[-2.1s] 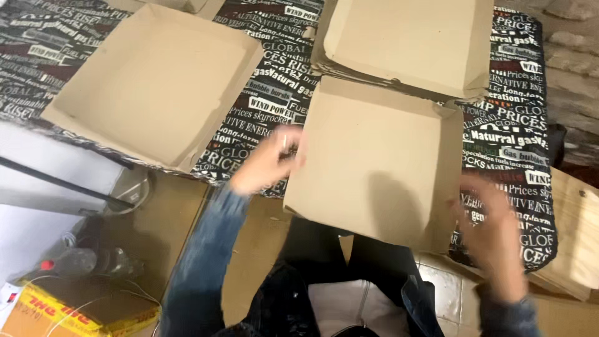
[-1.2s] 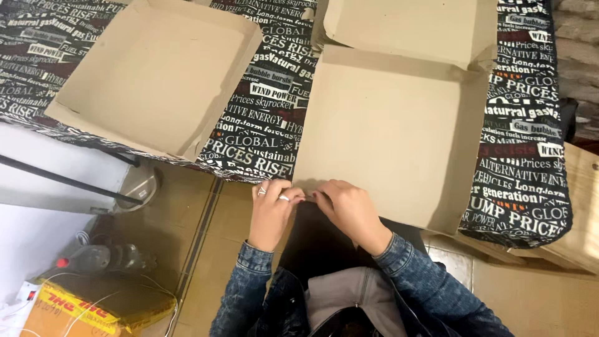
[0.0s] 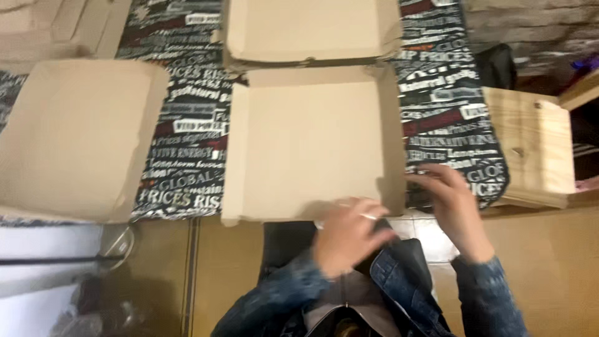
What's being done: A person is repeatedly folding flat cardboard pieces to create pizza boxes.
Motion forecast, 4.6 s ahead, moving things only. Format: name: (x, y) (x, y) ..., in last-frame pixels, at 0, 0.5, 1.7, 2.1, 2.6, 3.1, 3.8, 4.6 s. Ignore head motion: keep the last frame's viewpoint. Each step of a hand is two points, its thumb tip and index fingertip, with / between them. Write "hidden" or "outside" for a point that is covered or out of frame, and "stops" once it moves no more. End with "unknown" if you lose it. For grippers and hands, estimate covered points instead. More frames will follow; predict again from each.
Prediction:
brown cardboard pizza box tray: (314, 145) (300, 139) (354, 152) (349, 152) (357, 155) (365, 166) outside outside
left hand: (388, 231)/(381, 213) (376, 214)/(366, 214) (311, 238)/(309, 238) (286, 235)/(281, 237) (302, 243)/(299, 224) (299, 253)/(297, 233) (249, 82)/(219, 71) (251, 51)/(256, 37)
right hand: (432, 192)/(408, 176) (379, 191)/(381, 185) (329, 230)/(330, 227) (333, 241)/(330, 233) (464, 189)/(469, 176) (459, 199)/(456, 196) (403, 66)/(422, 33) (383, 37)/(384, 25)

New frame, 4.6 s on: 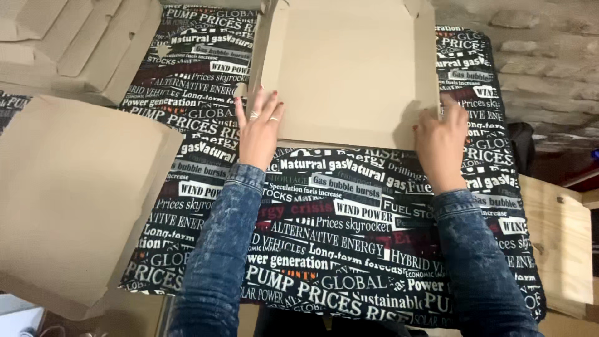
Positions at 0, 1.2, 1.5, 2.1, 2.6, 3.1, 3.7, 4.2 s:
brown cardboard pizza box tray: (75, 197) (47, 201) (130, 225) (309, 236) (307, 234) (303, 237) stops
left hand: (275, 119)/(283, 105) (110, 270)/(118, 256) (175, 323)/(186, 287) (382, 291)/(373, 249) (381, 169)/(389, 164) (375, 173)/(383, 171) stops
right hand: (419, 127)/(422, 115) (305, 270)/(297, 241) (265, 306)/(270, 236) (399, 258)/(405, 219) (413, 183)/(403, 170) (396, 176)/(391, 170) (395, 172)/(392, 166) (395, 171)/(394, 167)

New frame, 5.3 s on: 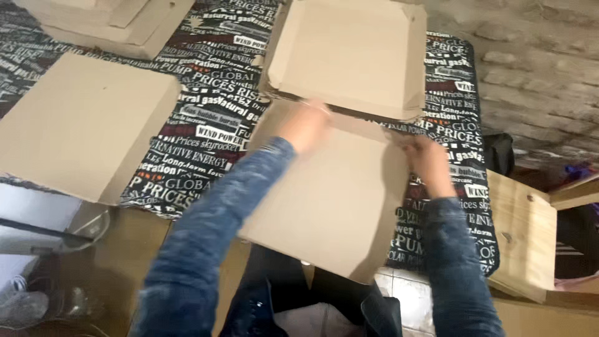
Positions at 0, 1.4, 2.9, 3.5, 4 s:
brown cardboard pizza box tray: (326, 189) (336, 204) (338, 213) (337, 214) (328, 222)
left hand: (323, 129)/(325, 120) (285, 130)/(284, 127) (283, 134)/(282, 130) (284, 134)/(282, 130) (289, 137)/(280, 125)
right hand: (407, 148)/(408, 144) (290, 109)/(293, 109) (298, 116)/(290, 112) (289, 114)/(289, 115) (311, 122)/(309, 115)

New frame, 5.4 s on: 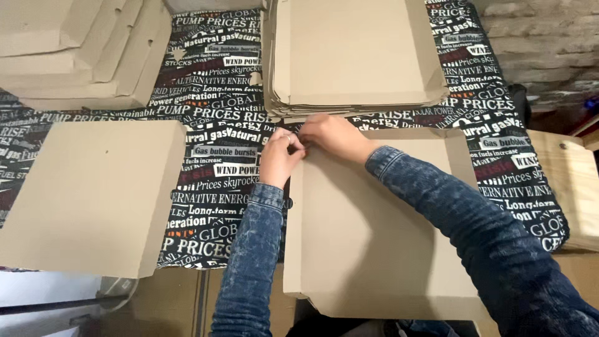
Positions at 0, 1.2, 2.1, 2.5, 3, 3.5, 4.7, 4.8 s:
brown cardboard pizza box tray: (384, 225) (386, 222) (386, 223) (401, 210) (366, 34) (343, 41) (348, 51) (348, 51)
left hand: (302, 153)/(300, 149) (327, 162)/(321, 134) (292, 281)/(298, 294) (297, 289)/(305, 269) (279, 108)/(263, 94) (278, 83)/(272, 75) (183, 243)/(161, 210) (166, 283)/(157, 244)
right hand: (303, 138)/(300, 138) (356, 170)/(353, 141) (477, 276)/(463, 278) (511, 277)/(490, 259) (448, 88)/(453, 79) (440, 58)/(443, 43) (396, 194)/(393, 156) (390, 232)/(388, 191)

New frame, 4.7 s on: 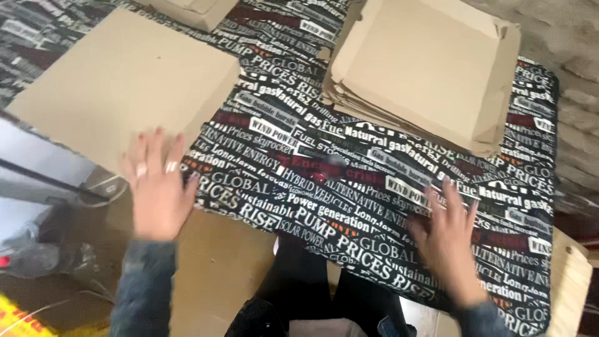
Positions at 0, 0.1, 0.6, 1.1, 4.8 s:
brown cardboard pizza box outer half: (126, 92) (128, 96) (135, 98) (264, 203) (431, 220)
left hand: (194, 174)/(189, 134) (164, 203)/(173, 164) (160, 191)/(157, 177) (329, 316)/(332, 313) (212, 194)/(204, 172)
right hand: (410, 222)/(426, 186) (389, 253)/(407, 216) (380, 262)/(403, 225) (354, 264)/(367, 217) (505, 283)/(516, 258)

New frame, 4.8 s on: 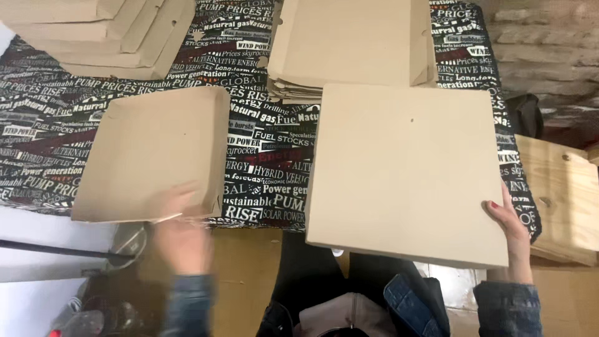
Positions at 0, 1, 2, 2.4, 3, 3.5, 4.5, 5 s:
brown cardboard pizza box outer half: (407, 173) (368, 185) (358, 190) (363, 190) (364, 182) (367, 184) (362, 183) (361, 182)
left hand: (190, 205)/(178, 188) (284, 170)/(294, 165) (407, 120)/(413, 121) (405, 121)/(412, 116) (407, 125)/(412, 120) (295, 119)/(291, 111) (288, 133)/(284, 127) (294, 133)/(291, 113)
right hand: (491, 205)/(495, 179) (447, 166)/(443, 146) (428, 113)/(425, 111) (439, 115)/(440, 111) (431, 125)/(428, 122) (403, 104)/(399, 102) (299, 109)/(293, 104) (298, 130)/(295, 113)

